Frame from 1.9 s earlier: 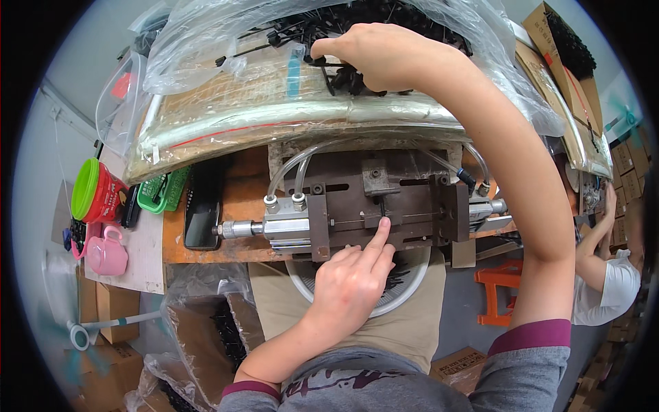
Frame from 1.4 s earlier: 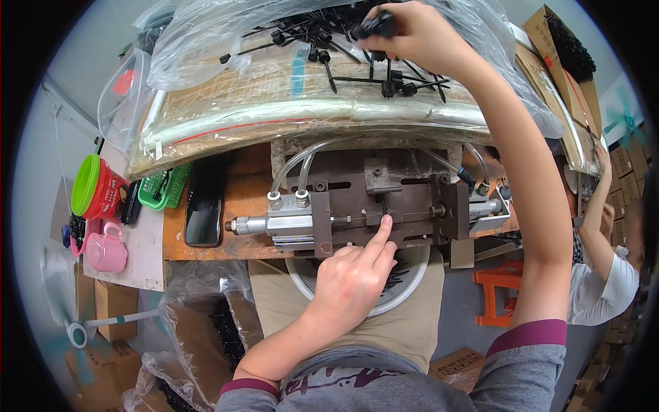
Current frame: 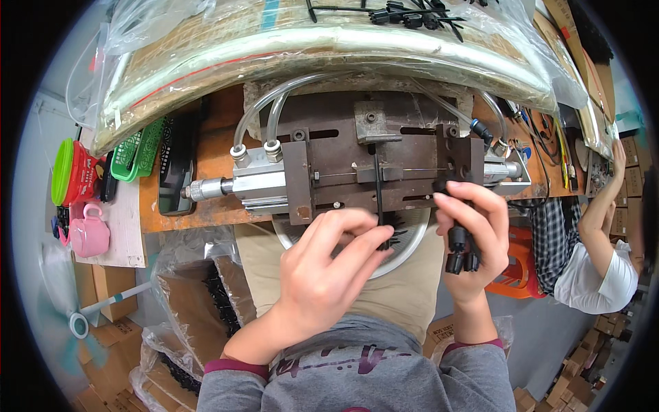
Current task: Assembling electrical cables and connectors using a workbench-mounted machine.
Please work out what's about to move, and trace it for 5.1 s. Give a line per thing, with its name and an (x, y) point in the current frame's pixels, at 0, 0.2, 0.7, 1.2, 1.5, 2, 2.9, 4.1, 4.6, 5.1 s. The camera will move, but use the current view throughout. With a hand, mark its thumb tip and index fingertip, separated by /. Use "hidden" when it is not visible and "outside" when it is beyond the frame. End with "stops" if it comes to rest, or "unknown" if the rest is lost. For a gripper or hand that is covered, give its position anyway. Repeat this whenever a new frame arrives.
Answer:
bunch of black plastic wands: (458, 235) (460, 241) (446, 246) (423, 246) (492, 236) (497, 253) (452, 247) (412, 241) (465, 249) (481, 279)
black plastic applicator wand: (379, 191) (380, 175) (380, 175) hidden hidden hidden hidden hidden hidden hidden
black plastic applicator wand: hidden hidden hidden hidden hidden hidden (375, 276) (362, 317) (394, 281) (407, 262)
left hand: (374, 253)/(380, 230) (377, 236)/(381, 217) (392, 252)/(396, 225) (394, 238)/(406, 222) (338, 258)/(341, 250) (353, 231)/(358, 213) (355, 310)/(356, 290) (374, 299)/(379, 279) (380, 250)/(381, 229) (394, 245)/(393, 219)
right hand: (434, 217)/(435, 196) (442, 213)/(447, 194) (431, 243)/(440, 221) (404, 231)/(407, 208) (474, 213)/(483, 195) (483, 236)/(504, 221) (437, 241)/(434, 229) (391, 258)/(384, 252) (438, 247)/(436, 222) (455, 251)/(462, 234)

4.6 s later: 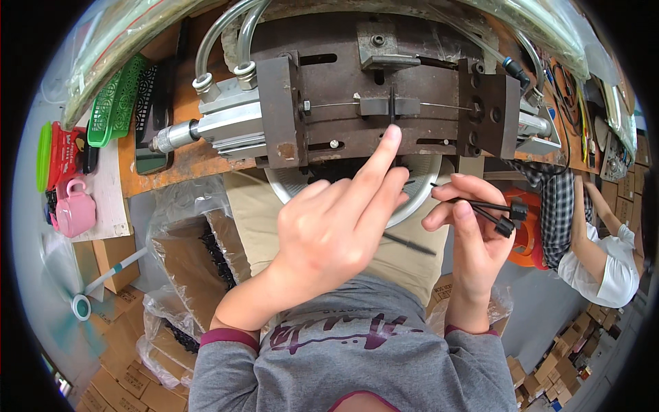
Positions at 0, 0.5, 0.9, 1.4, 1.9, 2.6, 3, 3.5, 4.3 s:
bunch of black plastic wands: (489, 210) (506, 250) (464, 196) (498, 211) (471, 175) (398, 124) (384, 203) hidden hidden
black plastic applicator wand: (404, 242) (420, 220) (394, 338) (416, 229) (419, 220) (325, 244) (293, 244) (279, 250) (295, 246)
black plastic applicator wand: (392, 111) (392, 95) hidden hidden hidden hidden hidden hidden hidden
black plastic applicator wand: hidden hidden (435, 246) (392, 101) (392, 96) hidden hidden hidden hidden
black plastic applicator wand: hidden hidden hidden hidden hidden (345, 218) (326, 214) (321, 218) (350, 226)
left hand: (387, 203)/(390, 178) (405, 198)/(405, 165) (415, 283)/(434, 250) (385, 185)/(385, 162) (389, 182)/(390, 159) (340, 244)/(341, 228) (324, 249)/(322, 233) (318, 256)/(317, 237) (333, 251)/(336, 221)
right hand: (458, 204)/(456, 174) (478, 212)/(488, 192) (432, 202)/(432, 174) (444, 212)/(509, 155) (452, 197)/(468, 174) (404, 169)/(402, 150) (389, 221)/(385, 208) (349, 153)/(351, 145) (378, 227)/(375, 212)

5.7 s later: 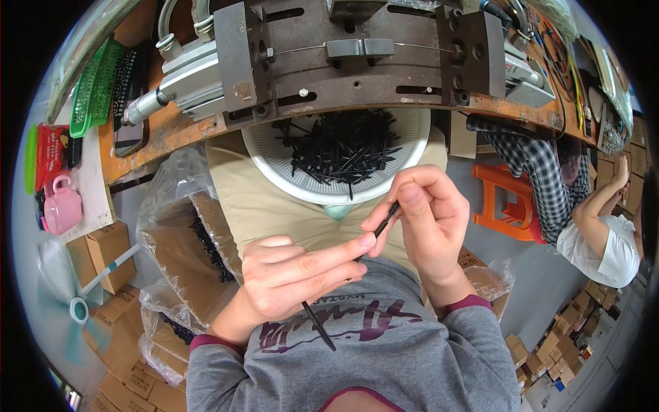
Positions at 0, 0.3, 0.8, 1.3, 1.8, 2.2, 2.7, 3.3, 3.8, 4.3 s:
black plastic applicator wand: (317, 323) (315, 322) (382, 209) (400, 159) (383, 189) (380, 198) hidden hidden hidden hidden
black plastic applicator wand: (381, 227) (378, 229) (360, 66) (360, 41) hidden hidden hidden hidden hidden hidden
left hand: (350, 281)/(355, 264) (347, 278)/(356, 264) (361, 152)/(365, 126) (368, 129)/(366, 98) (398, 212)/(391, 237) (376, 217)/(378, 244) (309, 220)/(305, 186) (316, 220)/(324, 189) (315, 217)/(322, 190) (324, 204)/(329, 190)
right hand: (410, 187)/(386, 190) (404, 191)/(383, 196) (426, 180)/(423, 147) (406, 195)/(408, 168) (399, 169)/(374, 149) (399, 154)/(386, 156) (323, 214)/(328, 199) (315, 214)/(313, 211) (321, 219)/(322, 211) (332, 218)/(335, 209)

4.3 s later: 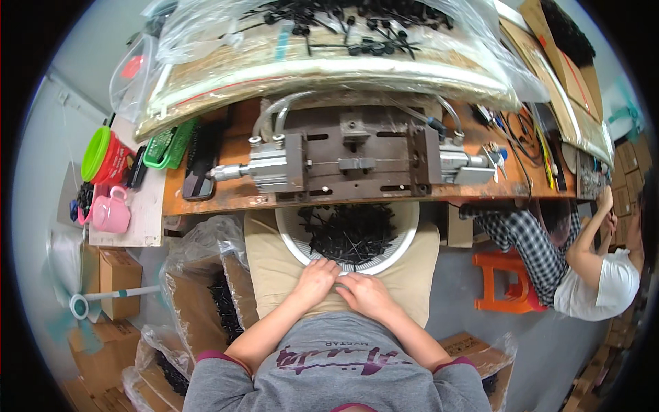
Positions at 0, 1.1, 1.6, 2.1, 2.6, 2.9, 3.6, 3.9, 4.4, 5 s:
bunch of black plastic wands: hidden hidden hidden (388, 39) (413, 15) (399, 142) (455, 166) (458, 190) (412, 219) (428, 211)
left hand: (333, 281)/(338, 270) (354, 259)/(354, 244) (355, 261)/(354, 248) (344, 281)/(346, 259) (342, 248)/(340, 220) (352, 212)/(354, 175) (359, 223)/(360, 202) (363, 216)/(364, 198) (384, 234)/(385, 207) (362, 216)/(363, 196)
right hand: (338, 288)/(341, 281) (415, 38)/(381, 22) (418, 37)/(381, 19) (403, 42)/(386, 30) (401, 17)/(399, 17) (398, 135)/(389, 136) (437, 167)/(444, 154) (426, 182)/(435, 168) (398, 214)/(400, 189) (407, 198)/(419, 181)

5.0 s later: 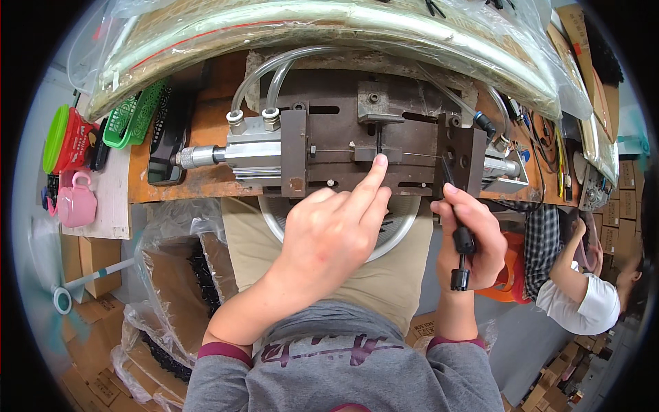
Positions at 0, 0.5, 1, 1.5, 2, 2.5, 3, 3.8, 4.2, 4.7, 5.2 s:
bunch of black plastic wands: (459, 232) (427, 250) (420, 253) (435, 248) (463, 243) (451, 187) (470, 212) (376, 150) hidden hidden hidden
black plastic applicator wand: (379, 146) (377, 169) hidden hidden hidden hidden hidden hidden hidden hidden hidden
black plastic applicator wand: hidden (404, 198) (387, 205) (378, 170) (380, 148) hidden hidden hidden hidden hidden hidden
black plastic applicator wand: hidden hidden hidden hidden hidden (392, 187) (381, 144) hidden hidden hidden hidden
black plastic applicator wand: hidden hidden hidden hidden hidden hidden hidden outside (389, 107) (389, 161) (381, 157)
left hand: (372, 216)/(377, 194) (404, 265)/(415, 235) (400, 258)/(404, 240) (374, 239)/(382, 217) (370, 217)/(378, 196) (379, 249)/(389, 226) (369, 217)/(376, 191) (403, 12)/outside (377, 209)/(394, 168) (376, 243)/(384, 217) (375, 235)/(380, 211)
right hand: (433, 207)/(458, 196) (409, 225)/(416, 208) (387, 233)/(403, 210) (410, 212)/(424, 202) (450, 210)/(459, 203) (440, 203)/(447, 176) (448, 243)/(490, 183) (371, 209)/(380, 197) outside outside outside

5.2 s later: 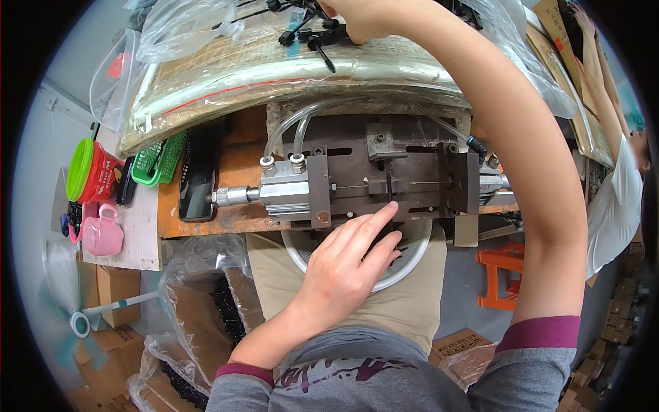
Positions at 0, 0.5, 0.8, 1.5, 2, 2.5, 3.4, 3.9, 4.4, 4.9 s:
bunch of black plastic wands: (327, 34) (410, 21) (469, 47) (465, 211) (438, 226) (458, 223) (466, 246) (451, 232) (388, 181) (389, 197)
black plastic applicator wand: hidden hidden hidden (389, 184) (389, 199) hidden hidden hidden hidden hidden
black plastic applicator wand: hidden hidden hidden hidden (418, 249) (388, 176) hidden hidden hidden hidden
left hand: (391, 257)/(394, 235) (393, 238)/(391, 222) (393, 240)/(394, 214) (384, 241)/(387, 226) (411, 273)/(417, 242) (392, 238)/(390, 222) (387, 244)/(394, 223) (396, 238)/(400, 214) (319, 38)/(313, 21) (275, 139)/(278, 94)
right hand: (351, 28)/(348, 20) (416, 37)/(422, 21) (464, 52)/(460, 34) (461, 213)/(455, 184) (427, 238)/(428, 211) (452, 215)/(451, 193) (436, 235)/(455, 197) (421, 247)/(441, 224) (389, 235)/(393, 225) (392, 122)/(397, 107)

